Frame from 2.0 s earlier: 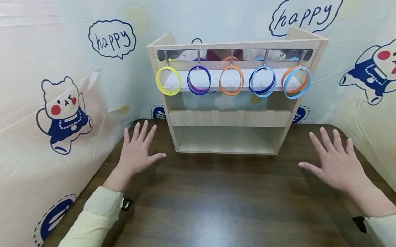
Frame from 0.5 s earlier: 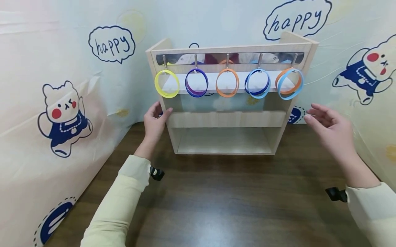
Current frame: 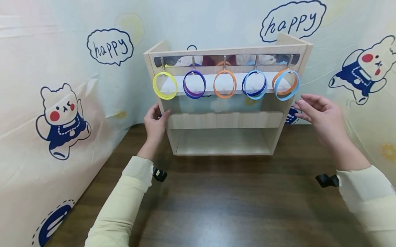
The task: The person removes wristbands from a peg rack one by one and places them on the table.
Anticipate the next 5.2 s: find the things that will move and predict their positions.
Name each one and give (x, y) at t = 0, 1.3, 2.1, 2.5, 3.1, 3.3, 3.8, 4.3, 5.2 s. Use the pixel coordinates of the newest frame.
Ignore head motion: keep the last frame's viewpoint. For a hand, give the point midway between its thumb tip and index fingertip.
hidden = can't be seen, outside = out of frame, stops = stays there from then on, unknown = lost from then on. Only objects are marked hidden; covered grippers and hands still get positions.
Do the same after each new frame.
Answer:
light blue wristband: (287, 86) (287, 86) (288, 85) (291, 82) (287, 87) (281, 93) (260, 114) (242, 134) (216, 158)
right hand: (295, 99) (288, 90) (291, 88) (297, 84) (292, 85) (287, 89) (267, 108) (247, 127) (219, 152)

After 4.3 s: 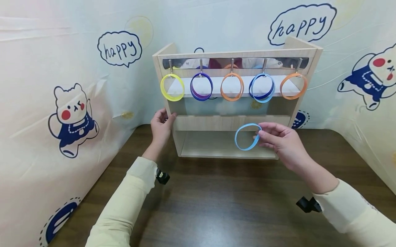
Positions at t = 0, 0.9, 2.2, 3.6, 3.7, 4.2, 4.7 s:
light blue wristband: (248, 137) (222, 160) (197, 172) (193, 174) stops
right hand: (253, 130) (224, 154) (198, 167) (193, 170) stops

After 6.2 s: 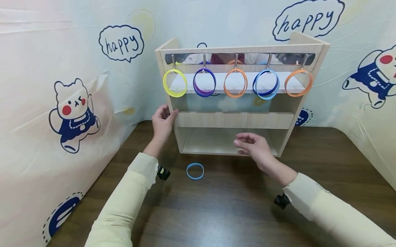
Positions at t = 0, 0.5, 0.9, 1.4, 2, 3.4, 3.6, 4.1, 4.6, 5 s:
orange wristband: (299, 83) (299, 83) (299, 83) (299, 83) (299, 83) (300, 83) (300, 83) (305, 78) (310, 76) (303, 83)
right hand: (230, 139) (254, 121) (280, 107) (300, 95) (299, 91) (303, 88) (304, 87) (310, 82) (318, 78) (310, 84)

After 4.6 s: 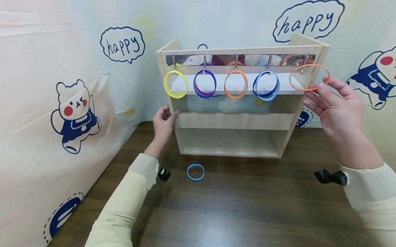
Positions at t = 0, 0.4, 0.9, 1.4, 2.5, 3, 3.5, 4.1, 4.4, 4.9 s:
orange wristband: (310, 78) (303, 84) (285, 100) (259, 124) (225, 155) (219, 164) (215, 169) stops
right hand: (318, 79) (310, 85) (290, 102) (264, 124) (229, 154) (222, 163) (218, 167) stops

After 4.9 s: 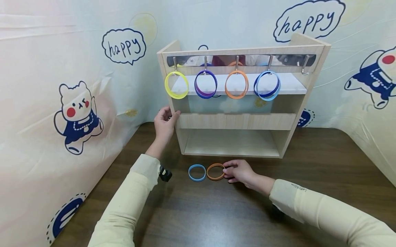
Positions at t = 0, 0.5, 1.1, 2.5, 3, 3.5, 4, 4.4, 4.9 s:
right hand: (217, 169) (218, 169) (222, 163) (253, 117) (266, 102) (272, 93) stops

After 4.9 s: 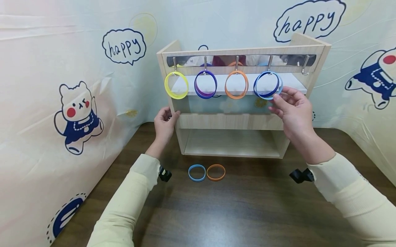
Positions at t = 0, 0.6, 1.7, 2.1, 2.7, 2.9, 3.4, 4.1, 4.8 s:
light blue wristband: (269, 86) (271, 83) (262, 95) (255, 107) (248, 128) (246, 136) (243, 151) (242, 165) (239, 171)
right hand: (270, 91) (275, 86) (267, 95) (261, 107) (253, 125) (250, 132) (246, 147) (246, 161) (243, 166)

